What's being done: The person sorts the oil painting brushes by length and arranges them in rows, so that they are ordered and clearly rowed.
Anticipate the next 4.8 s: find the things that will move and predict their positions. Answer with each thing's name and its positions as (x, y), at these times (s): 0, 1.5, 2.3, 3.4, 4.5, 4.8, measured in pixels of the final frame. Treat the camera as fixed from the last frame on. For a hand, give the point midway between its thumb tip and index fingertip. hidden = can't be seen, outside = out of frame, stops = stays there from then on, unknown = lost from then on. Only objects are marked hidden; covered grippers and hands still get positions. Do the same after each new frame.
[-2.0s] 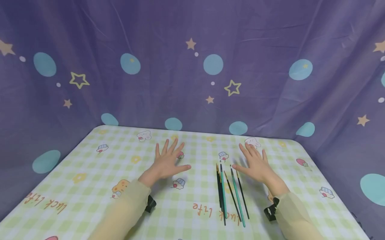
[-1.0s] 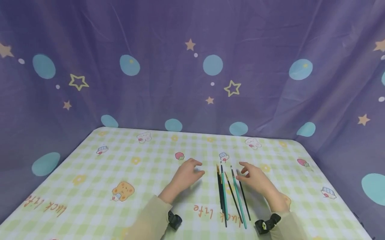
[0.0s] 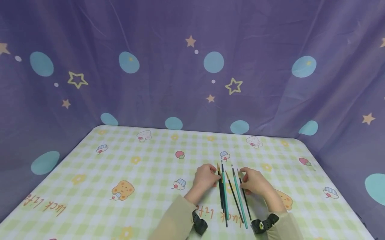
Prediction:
short thin black paintbrush: (220, 191) (214, 182) (191, 168) (163, 152) stops
left hand: (214, 174) (212, 173) (190, 156) (161, 143) stops

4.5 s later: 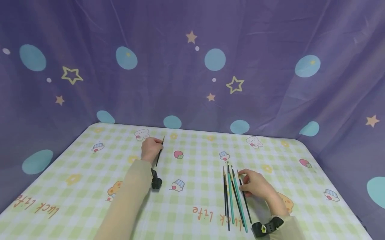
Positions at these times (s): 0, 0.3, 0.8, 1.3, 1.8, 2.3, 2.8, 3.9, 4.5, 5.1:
slender black paintbrush: (225, 192) (225, 192) (225, 192) (225, 192) (225, 192) (225, 192) (225, 191) (224, 192) (218, 190) (205, 180)
left hand: (157, 144) (158, 144) (160, 143) (177, 152) (200, 169) (219, 179) (222, 180) (219, 182) (217, 180) (205, 168)

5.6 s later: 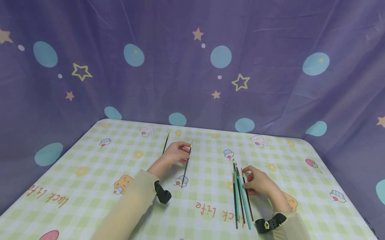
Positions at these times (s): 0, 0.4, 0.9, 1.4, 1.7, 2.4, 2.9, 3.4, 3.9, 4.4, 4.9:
slender black paintbrush: (187, 164) (177, 154) (172, 149) stops
left hand: (186, 151) (176, 141) (169, 138) (167, 138) (168, 140) (168, 141) (167, 142) (168, 140) (189, 152) (215, 170) (229, 180)

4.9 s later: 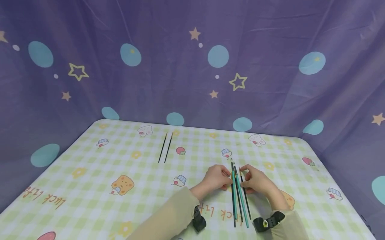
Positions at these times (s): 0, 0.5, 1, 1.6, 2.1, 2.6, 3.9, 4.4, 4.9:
black paintbrush with wide yellow bristles: (233, 198) (233, 198) (231, 197) (231, 196) (225, 191) (221, 188) (199, 171) (185, 158) (178, 150)
left hand: (227, 179) (228, 180) (227, 181) (226, 180) (224, 180) (222, 180) (199, 154) (184, 142) (176, 136)

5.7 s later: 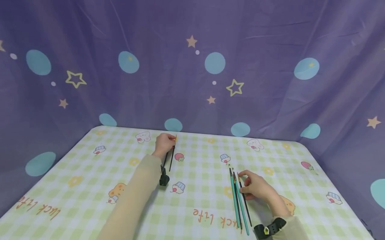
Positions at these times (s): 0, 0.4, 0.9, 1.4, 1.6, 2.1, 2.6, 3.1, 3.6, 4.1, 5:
teal paintbrush: (234, 197) (234, 197) (234, 197) (234, 197) (234, 197) (234, 197) (234, 197) (235, 196) (234, 196) (232, 197) (224, 193)
left hand: (170, 141) (170, 142) (169, 141) (174, 143) (180, 146) (200, 161) (222, 175) (229, 180) (229, 181) (228, 182) (225, 180)

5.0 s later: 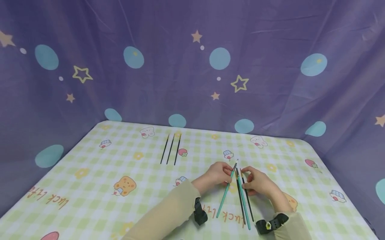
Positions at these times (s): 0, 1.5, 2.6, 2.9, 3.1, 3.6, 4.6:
teal paintbrush: (227, 189) (172, 191) (150, 198) stops
left hand: (228, 177) (173, 175) (151, 184) (151, 185) (151, 185) (151, 183) (187, 174)

